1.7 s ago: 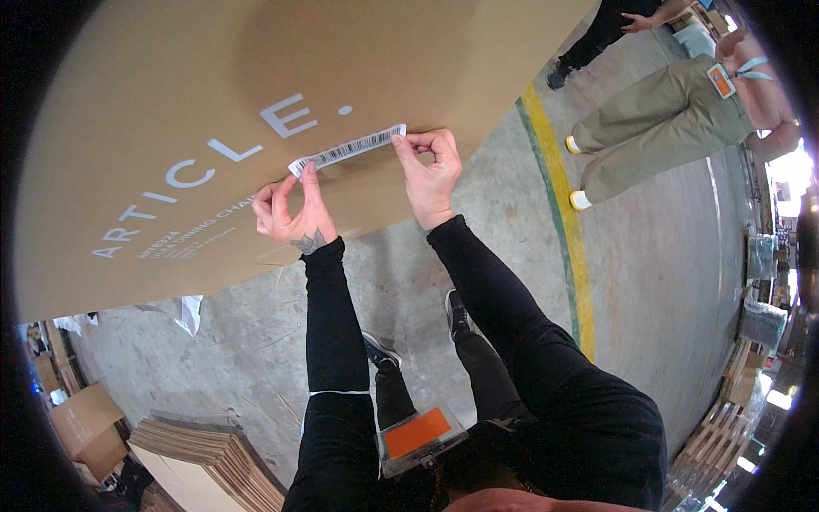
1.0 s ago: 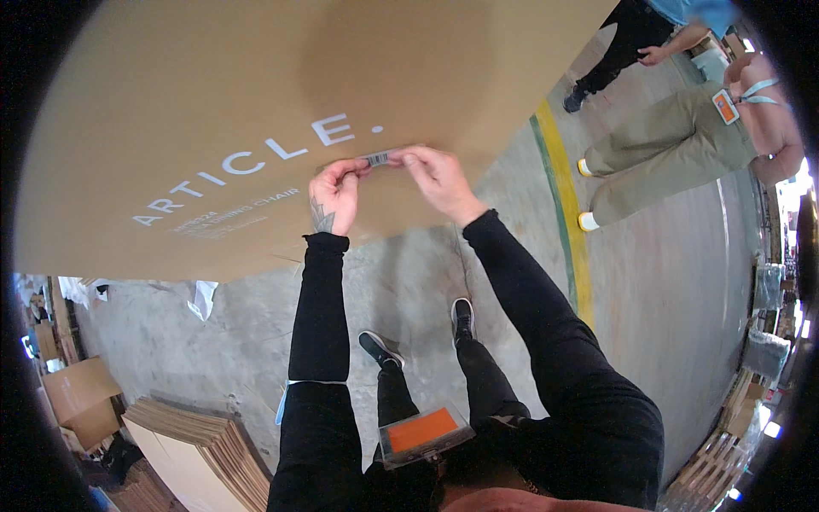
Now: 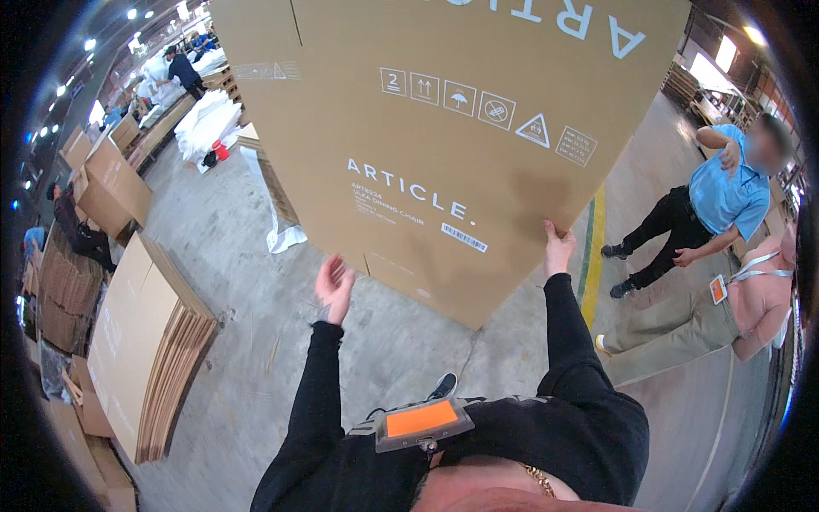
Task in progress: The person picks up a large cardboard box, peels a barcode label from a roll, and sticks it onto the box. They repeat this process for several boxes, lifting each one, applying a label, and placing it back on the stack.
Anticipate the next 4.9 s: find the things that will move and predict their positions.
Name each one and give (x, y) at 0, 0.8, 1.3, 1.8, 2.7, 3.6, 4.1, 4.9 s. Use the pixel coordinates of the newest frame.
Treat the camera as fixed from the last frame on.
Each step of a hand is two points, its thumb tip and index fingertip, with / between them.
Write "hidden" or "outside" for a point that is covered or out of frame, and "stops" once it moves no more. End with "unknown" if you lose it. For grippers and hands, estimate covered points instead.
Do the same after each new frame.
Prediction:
flattened ARTICLE cardboard box: (429, 147) (198, 247) (235, 286) (231, 285) (210, 262) (105, 362) (109, 380) (117, 378)
white barcode label: (463, 238) hidden hidden (333, 248) hidden hidden (71, 319) (93, 336)
left hand: (351, 271)/(335, 254) (402, 445)/(304, 431) (236, 459)/(194, 447) (222, 482)/(157, 468) unknown
right hand: (546, 218)/(551, 216) (394, 428)/(389, 391) (414, 459)/(390, 428) (404, 445)/(388, 419) (375, 398)/(375, 404) (206, 388)/(206, 387) (147, 390)/(151, 388) (161, 403)/(164, 402)

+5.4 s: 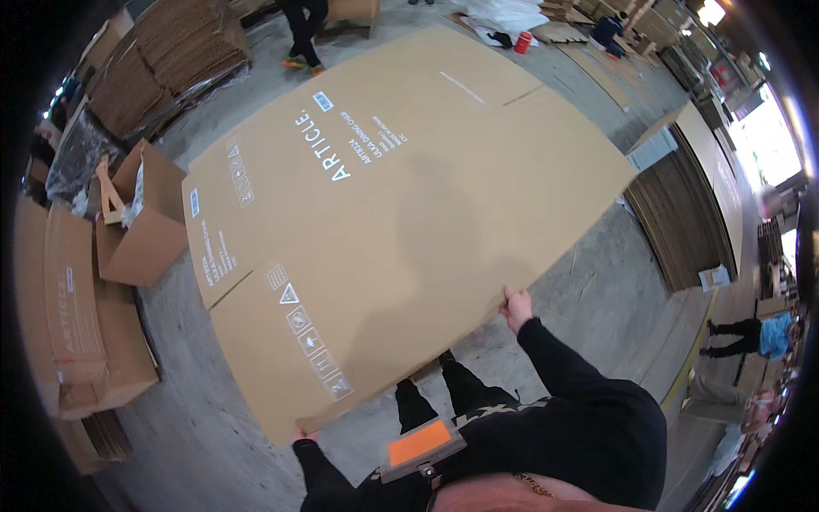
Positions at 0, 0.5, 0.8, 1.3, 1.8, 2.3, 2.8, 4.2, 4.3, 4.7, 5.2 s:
flattened ARTICLE cardboard box: (390, 211) (384, 212) (383, 213) (390, 210) (449, 121) stops
white barcode label: (322, 101) (338, 101) (338, 101) (341, 98) (332, 100) stops
long strip of barcode labels: (650, 151) (650, 151) (650, 151) (650, 151) (650, 151) (650, 151) (650, 151) (650, 151) (650, 151) (650, 151) (662, 165)
left hand: (287, 411)/(295, 402) (288, 387)/(296, 382) (298, 376)/(306, 374) (299, 372)/(306, 369) (324, 351)/(333, 357) (371, 318)/(367, 318) (469, 328)/(460, 329) (640, 232)/(639, 234) (641, 217)/(639, 218) (671, 148)/(667, 142) (665, 145)/(660, 140)
right hand: (506, 287)/(507, 281) (485, 275)/(486, 275) (483, 278)/(485, 278) (477, 281)/(478, 285) (465, 336)/(470, 349) (519, 411)/(518, 417) (565, 382)/(560, 384) (694, 317)/(690, 319) (696, 296)/(692, 298) (684, 260)/(680, 264) (685, 258)/(681, 263)

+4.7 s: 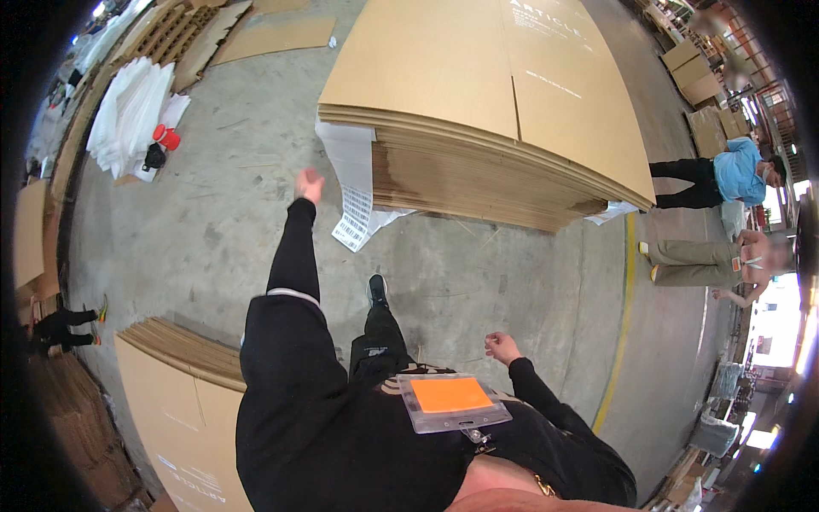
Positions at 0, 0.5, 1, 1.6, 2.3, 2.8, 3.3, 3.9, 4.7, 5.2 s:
long strip of barcode labels: (353, 182) (346, 182) (331, 182) (427, 163) (472, 293) (451, 222) (448, 218) (468, 178) (457, 186) (470, 188)
left hand: (315, 172)/(303, 163) (323, 133)/(310, 133) (316, 182)/(308, 177) (443, 181)/(436, 168) (465, 282)/(467, 262) (471, 253)/(462, 239) (500, 219)/(470, 190) (491, 198)/(487, 179) (505, 180)/(478, 162) (516, 208)/(491, 161)
right hand: (484, 331)/(483, 330) (482, 330)/(483, 333) (486, 258)/(485, 256) (497, 160)/(490, 146) (531, 285)/(533, 277) (522, 226)/(532, 209) (520, 248)/(519, 217) (565, 184)/(547, 177) (539, 217)/(538, 194) (541, 208)/(537, 198)

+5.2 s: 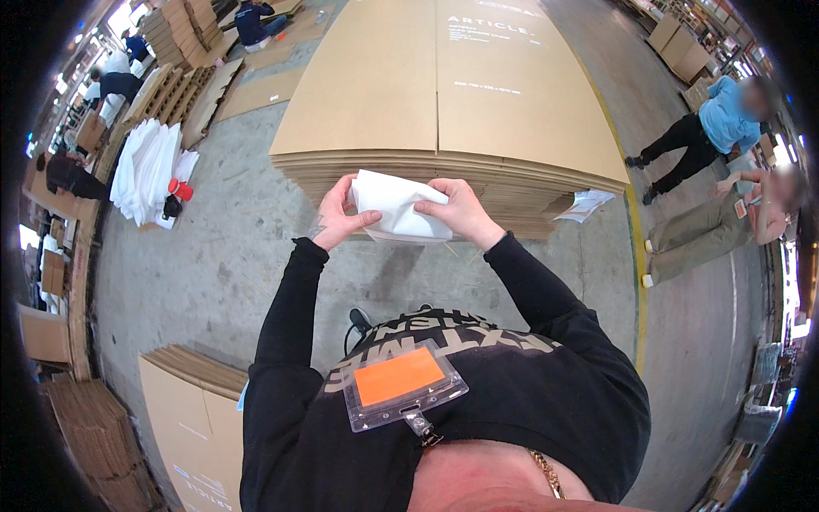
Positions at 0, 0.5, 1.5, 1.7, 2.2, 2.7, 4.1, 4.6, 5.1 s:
long strip of barcode labels: (399, 207) (397, 202) (396, 224) (403, 222) (393, 213) (393, 217) (393, 214) (347, 224) (289, 227)
left hand: (380, 210)/(366, 177) (369, 202)/(367, 195) (366, 198)/(363, 202) (370, 198)/(368, 195) (372, 203)/(370, 204) (373, 202)/(369, 198) (367, 208)/(366, 205) (316, 225)/(318, 221) (238, 221)/(238, 214)
right hand: (415, 207)/(418, 200) (435, 188)/(436, 174) (424, 224)/(420, 210) (425, 216)/(425, 212) (418, 216)/(418, 178) (416, 228)/(416, 195) (419, 203)/(420, 203) (370, 213)/(372, 208) (383, 215)/(382, 212)

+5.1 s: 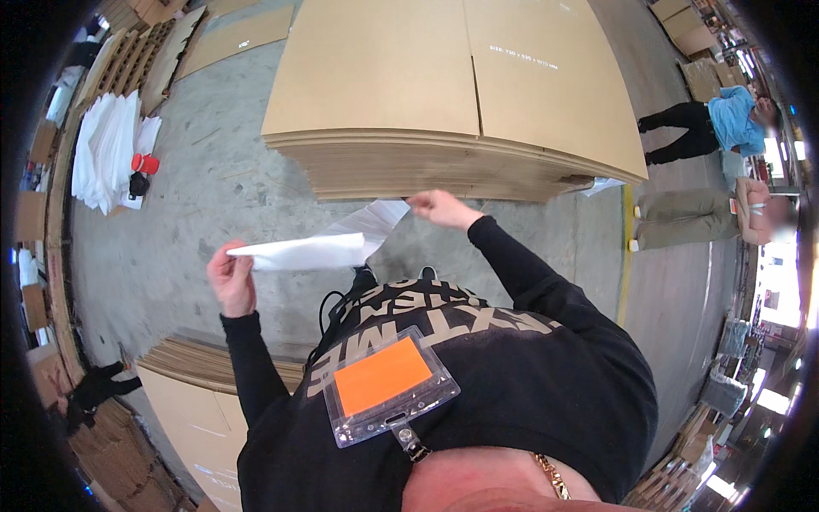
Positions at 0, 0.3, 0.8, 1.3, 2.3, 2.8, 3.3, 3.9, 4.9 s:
long strip of barcode labels: (314, 251) (273, 229) (274, 243) (295, 212) (315, 203) (312, 208) (321, 183) (321, 188) (318, 198)
bunch of flattened cardboard boxes: (454, 70) (454, 70) (454, 70) (454, 70) (420, 54) (408, 48) (386, 42) (391, 39) (384, 45)
left hand: (244, 255)/(241, 244) (211, 241)/(208, 232) (221, 242)/(221, 239) (253, 206)/(254, 206) (280, 196)/(282, 202) (282, 189)/(280, 195) (290, 147)/(289, 149) (293, 137)/(292, 144) (296, 156)/(295, 153)
right hand: (412, 209)/(407, 201) (424, 250)/(421, 245) (429, 204)/(423, 205) (417, 147)/(410, 144) (432, 151)/(413, 153) (431, 147)/(420, 147) (435, 141)/(422, 146) (436, 148)/(424, 151) (441, 151)/(427, 151)

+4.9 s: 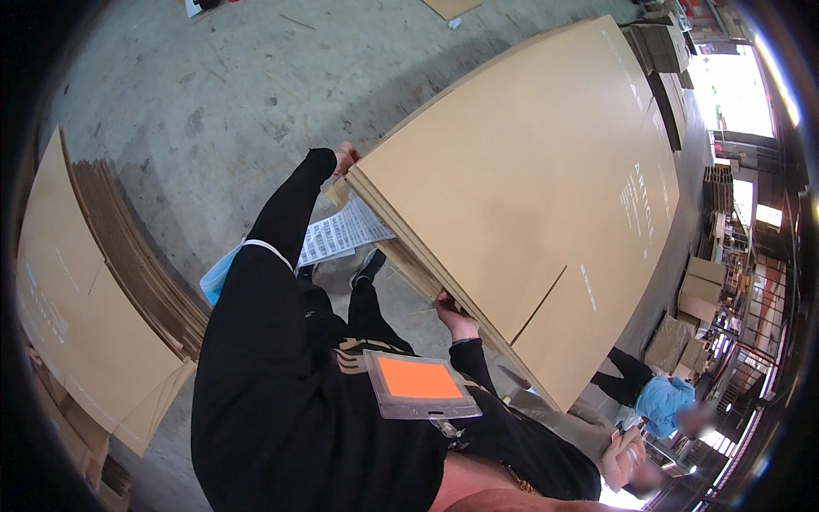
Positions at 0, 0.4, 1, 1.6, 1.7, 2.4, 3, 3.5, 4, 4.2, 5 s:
long strip of barcode labels: (343, 230) (341, 230) (341, 229) (344, 232) (340, 233) (351, 221) (325, 232) (325, 231) (332, 227) (339, 228) (353, 254)
left hand: (362, 172)/(364, 165) (360, 167)/(358, 167) (358, 171)/(358, 166) (350, 163)/(351, 168) (340, 159)/(346, 169) (346, 197)/(349, 191) (339, 206)/(343, 198) (342, 206)/(344, 200) (342, 196)/(339, 189) (344, 204)/(337, 202) (379, 212)/(372, 219)
right hand: (470, 295)/(461, 285) (469, 295)/(459, 285) (471, 297)/(460, 285) (469, 292)/(460, 282) (469, 290)/(458, 280) (401, 287)/(394, 284) (336, 207)/(352, 202) (345, 208)/(351, 207) (347, 218)/(351, 219) (348, 224)/(353, 225) (415, 327)/(410, 324)

